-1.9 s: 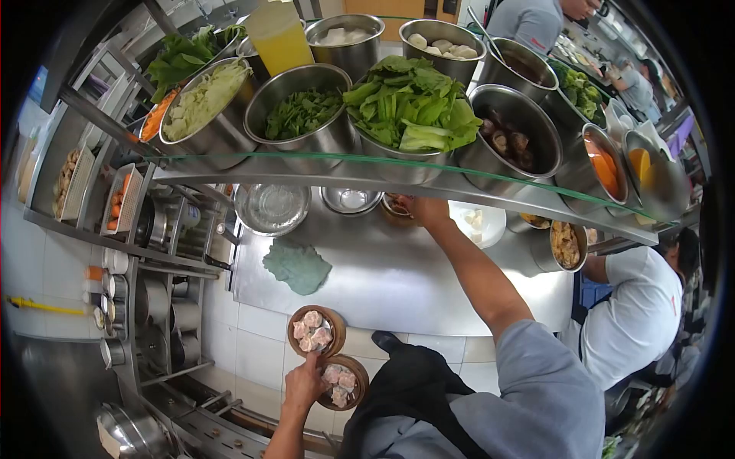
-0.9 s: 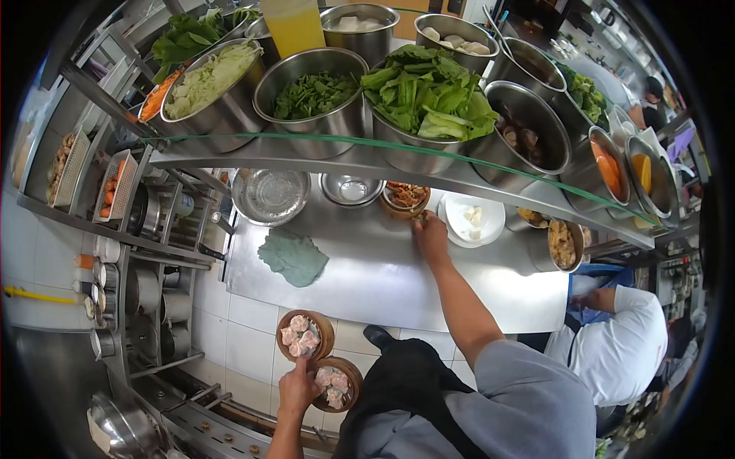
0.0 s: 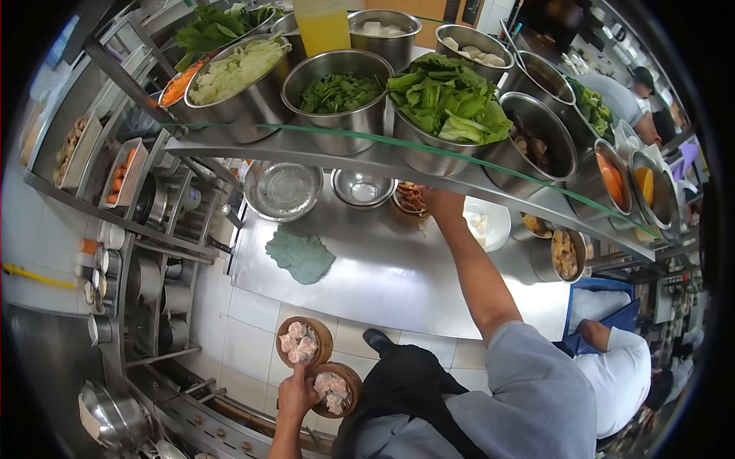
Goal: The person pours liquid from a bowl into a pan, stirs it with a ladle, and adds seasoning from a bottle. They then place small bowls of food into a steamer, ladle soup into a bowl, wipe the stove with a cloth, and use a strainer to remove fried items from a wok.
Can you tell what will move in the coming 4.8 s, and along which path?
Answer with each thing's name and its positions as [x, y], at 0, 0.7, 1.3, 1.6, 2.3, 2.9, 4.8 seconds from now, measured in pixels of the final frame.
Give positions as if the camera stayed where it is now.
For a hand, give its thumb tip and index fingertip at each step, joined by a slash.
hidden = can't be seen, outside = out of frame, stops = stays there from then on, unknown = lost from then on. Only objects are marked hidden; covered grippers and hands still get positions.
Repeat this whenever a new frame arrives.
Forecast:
bamboo basket of pink dumplings: [302, 342] [285, 344] [231, 388] [202, 428] outside outside outside
bamboo basket of pink dumplings: [334, 390] [321, 391] [279, 417] [250, 440] outside [206, 447] [176, 441]
bamboo basket with dish of brown food: [412, 200] [419, 220] [373, 292] [253, 343] [128, 408] [153, 414] [152, 414]
left hand: [311, 378]/[307, 363] [296, 379]/[292, 364] [258, 412]/[246, 400] [233, 441]/[221, 433] outside outside [175, 456]/outside
right hand: [427, 185]/[431, 181] [413, 246]/[428, 231] [391, 312]/[389, 294] [284, 343]/[262, 335] [139, 404]/[127, 398] [159, 403]/[148, 401] [89, 426]/[87, 426]

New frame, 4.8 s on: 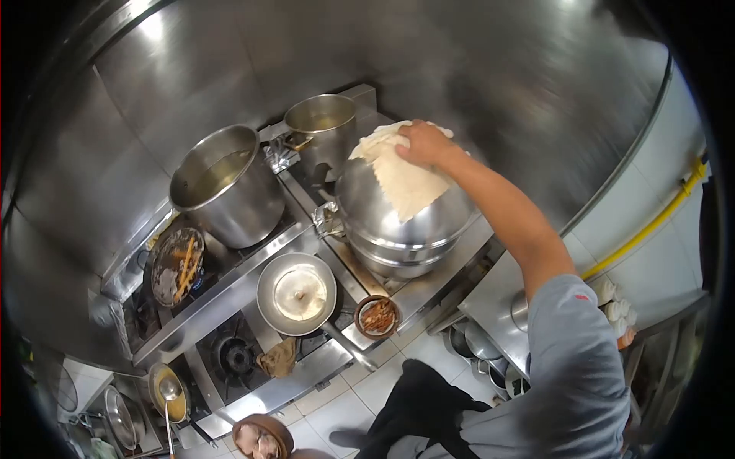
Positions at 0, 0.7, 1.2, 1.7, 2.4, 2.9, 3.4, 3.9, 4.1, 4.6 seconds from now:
bamboo basket of pink dumplings: [261, 439] [361, 191] [303, 225] [296, 273] [300, 281] stops
bamboo basket of pink dumplings: [310, 454] [358, 280] [316, 290] [313, 312] [287, 364] [301, 350] hidden hidden hidden [292, 361]
domed steel steamer lid: [405, 195] [449, 119] [448, 125] [439, 132] [450, 129] [435, 132] [427, 135] [427, 134] [430, 138] [435, 132]
cream cloth: [402, 166] [484, 104] [486, 105] [479, 109] [482, 99] [476, 107] [465, 111] [463, 108] [467, 108] [464, 100]
bamboo basket of small white dumplings: hidden [404, 217] [404, 217] [404, 217] [404, 217] [404, 217] [405, 217] [420, 224] [430, 226] [430, 226]
left hand: outside/[275, 458] [326, 252]/[332, 228] [292, 270]/[291, 251] [298, 301]/[293, 287] [268, 361]/[263, 355] [282, 321]/[277, 318] [384, 217]/[376, 222] [397, 217]/[393, 221] [375, 212]/[375, 205] [277, 364]/[272, 361]
right hand: [402, 143]/[403, 132] [486, 86]/[482, 91] [485, 85]/[479, 92] [474, 85]/[469, 88] [475, 83]/[469, 84] [469, 83]/[465, 87] [465, 85]/[461, 88] [464, 84]/[461, 86] [465, 85]/[462, 85] [457, 81]/[451, 83]

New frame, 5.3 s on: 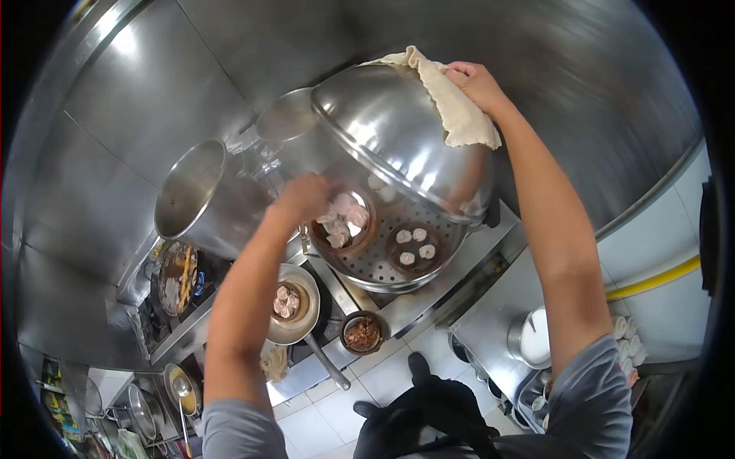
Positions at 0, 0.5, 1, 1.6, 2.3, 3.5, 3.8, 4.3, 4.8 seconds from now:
bamboo basket of pink dumplings: [288, 302] [288, 302] [288, 302] [264, 271] [353, 201] [354, 238] stops
bamboo basket of pink dumplings: [343, 220] [358, 247] stops
bamboo basket with dish of brown food: [363, 333] [363, 333] [363, 333] [363, 333] [363, 333] [363, 333] [363, 333] [357, 347] [351, 178]
cream cloth: [452, 101] [457, 102] [455, 91] [458, 94] [454, 102] [470, 106] [470, 108] [465, 105] [454, 98]
left hand: [324, 196]/[337, 184] [371, 192]/[370, 184] [257, 289]/[249, 293] [240, 267]/[240, 263] [338, 199]/[338, 188] [331, 305]/[330, 309] [344, 324]/[339, 324] [333, 330]/[331, 326] [331, 165]/[328, 170]

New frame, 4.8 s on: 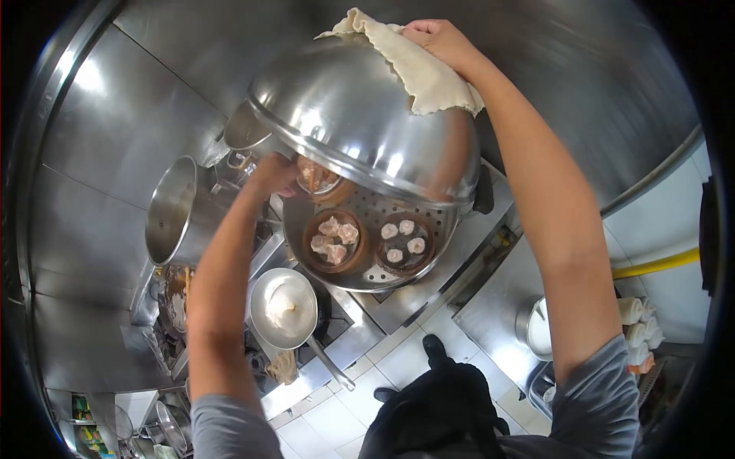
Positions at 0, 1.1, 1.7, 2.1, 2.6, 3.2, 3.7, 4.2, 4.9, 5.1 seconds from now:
bamboo basket of pink dumplings: [334, 240] [324, 191] hidden hidden hidden hidden hidden hidden hidden hidden
domed steel steamer lid: [367, 115] [367, 118] [356, 161] [351, 214] [319, 246] [319, 246] [319, 246] [319, 246] hidden hidden
cream cloth: [419, 69] [421, 72] [380, 114] [338, 187] [333, 182] [333, 182] [333, 182] [333, 182] hidden hidden
black-handled saucepan: [203, 400] [203, 400] [203, 400] [203, 400] [203, 400] [202, 402] [207, 406] [220, 428] outside outside
wooden-handled steel ladle: [208, 425] [208, 425] [208, 425] [208, 425] [208, 425] [206, 418] [204, 423] outside outside outside
left hand: [298, 166]/[297, 171] [316, 173]/[309, 171] [264, 197]/[260, 183] [284, 429]/[285, 420] outside [222, 446]/[218, 442] [222, 444]/[220, 440] outside outside outside
right hand: [398, 30]/[400, 39] [402, 29]/[403, 40] [368, 61]/[374, 56] [317, 165]/[316, 146] [295, 295]/[295, 280] [228, 431]/[233, 430] [240, 431]/[241, 428] [250, 435]/[251, 431] outside outside

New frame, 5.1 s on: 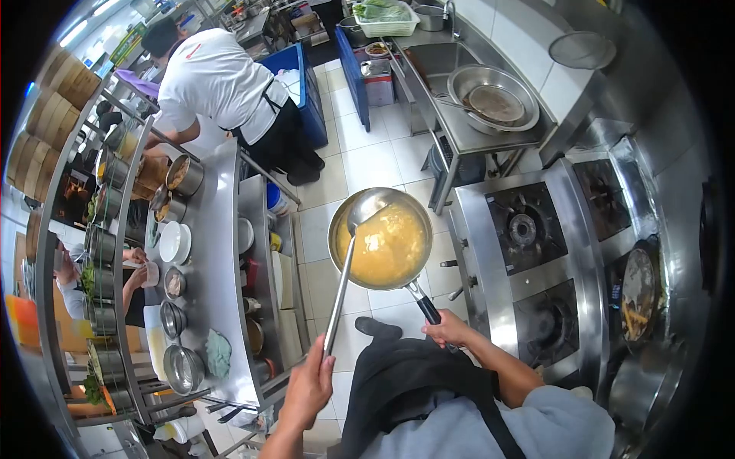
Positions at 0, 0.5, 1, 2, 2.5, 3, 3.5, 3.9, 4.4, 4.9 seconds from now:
black-handled saucepan: [380, 239] [329, 233] [258, 240] [183, 207] [173, 204] [177, 192] [169, 187] [157, 204] [145, 212] [145, 217]
wooden-handled steel ladle: [346, 270] [317, 280] [243, 276] [168, 238] [140, 256] [168, 266] [180, 274] [150, 254] [147, 259] [147, 248]
white soup bowl: [173, 242] [173, 242] [173, 242] [173, 242] [173, 242] [173, 242] [188, 245] stops
left hand: [331, 357]/[322, 336] [304, 334]/[304, 324] [247, 329]/[241, 314] [161, 270]/[173, 258] [141, 281]/[149, 273] [175, 282]/[179, 285] [195, 303]/[188, 299] [158, 286]/[151, 277] [154, 286]/[150, 280] [157, 286]/[145, 274]
right hand: [422, 327]/[432, 324] [377, 315]/[385, 310] [316, 302]/[324, 296] [227, 231]/[232, 226] [213, 233]/[217, 228] [218, 221]/[222, 215] [214, 214]/[218, 209] [208, 224]/[211, 218] [198, 227]/[201, 224] [201, 224]/[204, 221]

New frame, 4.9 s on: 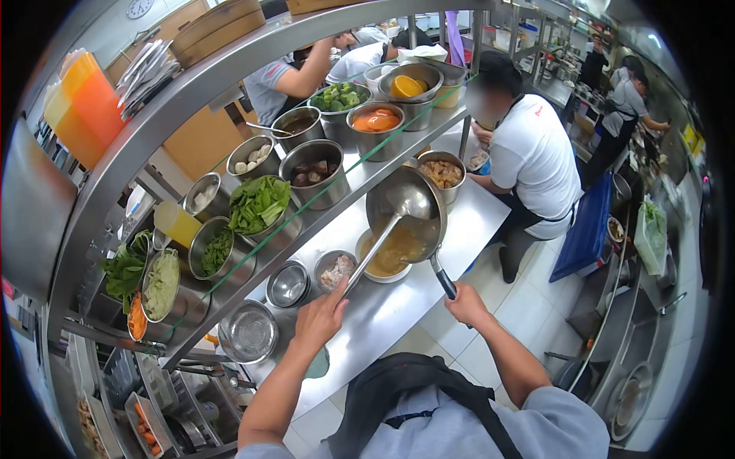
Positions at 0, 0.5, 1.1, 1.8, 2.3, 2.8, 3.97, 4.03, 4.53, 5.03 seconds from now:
black-handled saucepan: [405, 215] [394, 221] [407, 213] [585, 292] [662, 317] [666, 321] [649, 343] hidden hidden hidden
wooden-handled steel ladle: [374, 250] [343, 260] [342, 281] [542, 306] [632, 319] [644, 329] hidden hidden hidden hidden
small steel bowl of raw meat: [335, 272] [335, 272] [335, 272] [335, 272] [335, 272] [335, 272] [335, 272] [335, 272] [335, 272] [356, 358]
left hand: [344, 303]/[342, 275] [327, 305]/[324, 289] [306, 331]/[308, 309] [510, 331]/[513, 319] [624, 312]/[620, 312] [652, 314]/[649, 318] [605, 360]/[601, 365] [600, 377]/[594, 381] [526, 447]/[520, 450] outside
right hand: [448, 298]/[450, 295] [446, 300]/[448, 297] [437, 302]/[442, 301] [546, 374]/[550, 375] [618, 351]/[618, 356] [637, 333]/[637, 335] [453, 385]/[448, 386] [446, 389]/[441, 387] [357, 276]/[360, 285] [370, 350]/[362, 346]

